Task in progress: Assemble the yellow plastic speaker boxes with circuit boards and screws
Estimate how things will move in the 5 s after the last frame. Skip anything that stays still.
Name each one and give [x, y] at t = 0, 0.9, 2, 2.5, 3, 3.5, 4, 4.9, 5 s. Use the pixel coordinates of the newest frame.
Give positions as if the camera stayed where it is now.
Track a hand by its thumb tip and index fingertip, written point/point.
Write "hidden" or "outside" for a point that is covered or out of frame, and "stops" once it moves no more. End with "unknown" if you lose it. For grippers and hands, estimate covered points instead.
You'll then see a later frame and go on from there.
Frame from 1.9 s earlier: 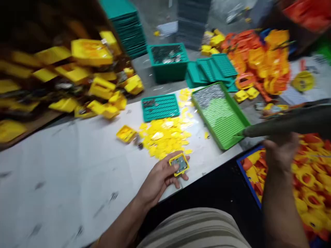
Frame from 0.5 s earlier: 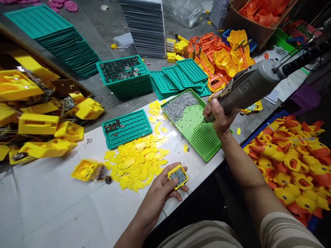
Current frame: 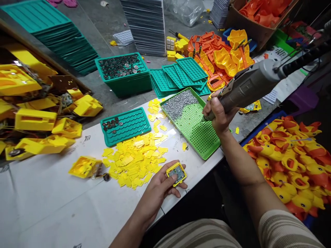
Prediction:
grey electric screwdriver: [248, 87] hidden [234, 140] [265, 151] [235, 140] stops
yellow plastic speaker box: [176, 174] [176, 172] [175, 172] [174, 173] [143, 182] [111, 185] [95, 178] [80, 184] [75, 186]
left hand: [181, 173]/[179, 162] [180, 172]/[181, 160] [181, 174]/[184, 171] [176, 182]/[178, 169] [140, 192]/[147, 186] [104, 181]/[120, 162] [80, 174]/[94, 168] [52, 178]/[83, 169] [42, 181]/[80, 170]

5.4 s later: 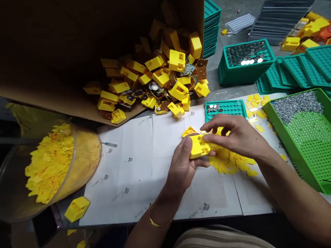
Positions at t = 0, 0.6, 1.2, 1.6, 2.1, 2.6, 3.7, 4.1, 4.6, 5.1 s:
yellow plastic speaker box: [199, 146] [205, 150] [122, 192] [107, 193] [110, 187] [106, 192] [96, 197] stops
yellow plastic speaker box: [176, 110] [176, 110] [176, 110] [176, 110] [176, 110] [176, 110] [176, 110] [175, 111] [163, 171] [180, 184]
left hand: [189, 136]/[201, 135] [203, 141]/[205, 140] [122, 188]/[120, 184] [111, 199]/[96, 190] [111, 195]/[100, 187] [110, 198]/[96, 192] [141, 140]/[140, 134] [185, 116]/[173, 109] [178, 181]/[168, 160] [191, 194]/[179, 171]
right hand: [205, 134]/[203, 131] [212, 141]/[209, 144] [208, 189]/[205, 181] [210, 188]/[207, 175] unknown

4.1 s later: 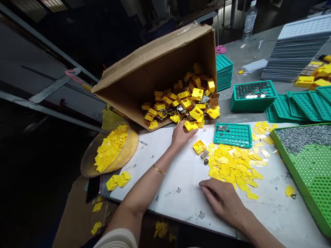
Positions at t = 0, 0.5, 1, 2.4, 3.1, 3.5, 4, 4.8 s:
yellow plastic speaker box: [190, 126] [172, 166] [182, 181] [193, 188] [204, 198] [205, 192] [204, 202] [211, 213]
small circuit board with wired speaker: hidden [180, 162] hidden [204, 184] [212, 188] [223, 208] [223, 208] [229, 212]
left hand: [197, 131]/[189, 124] [181, 175]/[178, 160] [189, 192]/[184, 171] [187, 186]/[193, 181] [203, 209]/[206, 209] [197, 201]/[204, 183] [203, 213]/[207, 193] [220, 210]/[221, 216]
right hand: [205, 188]/[199, 188] [197, 188]/[193, 180] [184, 186]/[185, 179] [193, 198]/[194, 202] [219, 196]/[210, 190] [229, 194]/[218, 184] [233, 201]/[226, 201] [239, 202]/[236, 197]

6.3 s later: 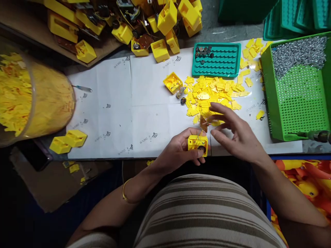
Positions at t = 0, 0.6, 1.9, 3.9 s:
yellow plastic speaker box: [198, 145] [196, 150] [195, 143] [234, 141]
small circuit board with wired speaker: [204, 124] [210, 131] hidden [233, 141]
left hand: [206, 152]/[204, 139] [206, 146]/[206, 144] [198, 137]/[202, 133] [243, 143]/[233, 128]
right hand: [211, 132]/[209, 109] [211, 131]/[205, 128] [208, 158]/[201, 158] outside

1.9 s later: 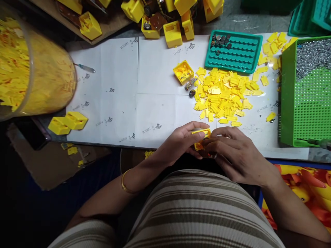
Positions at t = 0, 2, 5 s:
grey electric screwdriver: [325, 144] outside hidden
yellow plastic speaker box: [202, 138] [240, 140] [261, 135]
small circuit board with wired speaker: hidden [241, 141] [262, 135]
left hand: [206, 133]/[209, 129] [252, 143]/[241, 128] [272, 140]/[269, 135]
right hand: [214, 155]/[207, 154] outside unknown

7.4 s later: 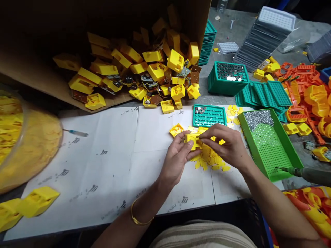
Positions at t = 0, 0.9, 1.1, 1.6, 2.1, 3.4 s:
right hand: [204, 138]/[201, 138] [202, 144]/[197, 145] [209, 122]/[204, 120] [203, 114]/[201, 114] [196, 139]/[195, 141] [200, 146]/[197, 137]

